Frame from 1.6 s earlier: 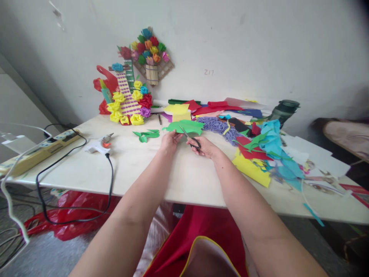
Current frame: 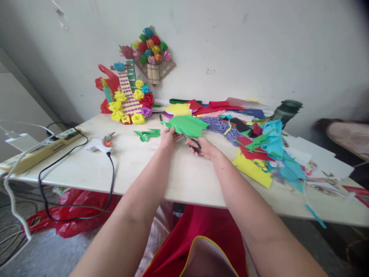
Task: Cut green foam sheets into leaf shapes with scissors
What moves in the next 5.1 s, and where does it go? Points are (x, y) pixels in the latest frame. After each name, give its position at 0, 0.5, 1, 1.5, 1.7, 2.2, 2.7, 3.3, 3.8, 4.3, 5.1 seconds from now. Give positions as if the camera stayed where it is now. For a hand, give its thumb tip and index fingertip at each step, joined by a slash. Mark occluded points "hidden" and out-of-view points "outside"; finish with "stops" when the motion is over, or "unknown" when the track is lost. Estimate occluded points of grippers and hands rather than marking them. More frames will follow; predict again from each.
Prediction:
green foam sheet: (187, 125) (183, 124) (179, 123) (179, 124) (179, 125) (175, 125) (185, 127) (187, 126) (189, 124) stops
black-handled scissors: (193, 143) (189, 144) (188, 141) (188, 142) (188, 142) (195, 143) (204, 141) (203, 143) (202, 143) (198, 143) (197, 141)
left hand: (176, 126)/(175, 128) (173, 126)/(172, 130) (169, 127)/(168, 130) (169, 126)/(169, 130) (170, 126)/(170, 130) (167, 125)/(166, 130) (177, 125)/(171, 130) (179, 125)/(173, 131) (180, 126)/(176, 132) (181, 128)/(180, 131) (183, 128)/(183, 132)
right hand: (187, 140)/(186, 145) (181, 143)/(186, 147) (185, 138)/(186, 139) (184, 142)/(189, 125) (184, 144)/(190, 126) (195, 143)/(190, 136) (201, 140)/(199, 145) (201, 141)/(199, 148) (197, 142)/(198, 149) (193, 140)/(193, 147) (194, 139)/(193, 146)

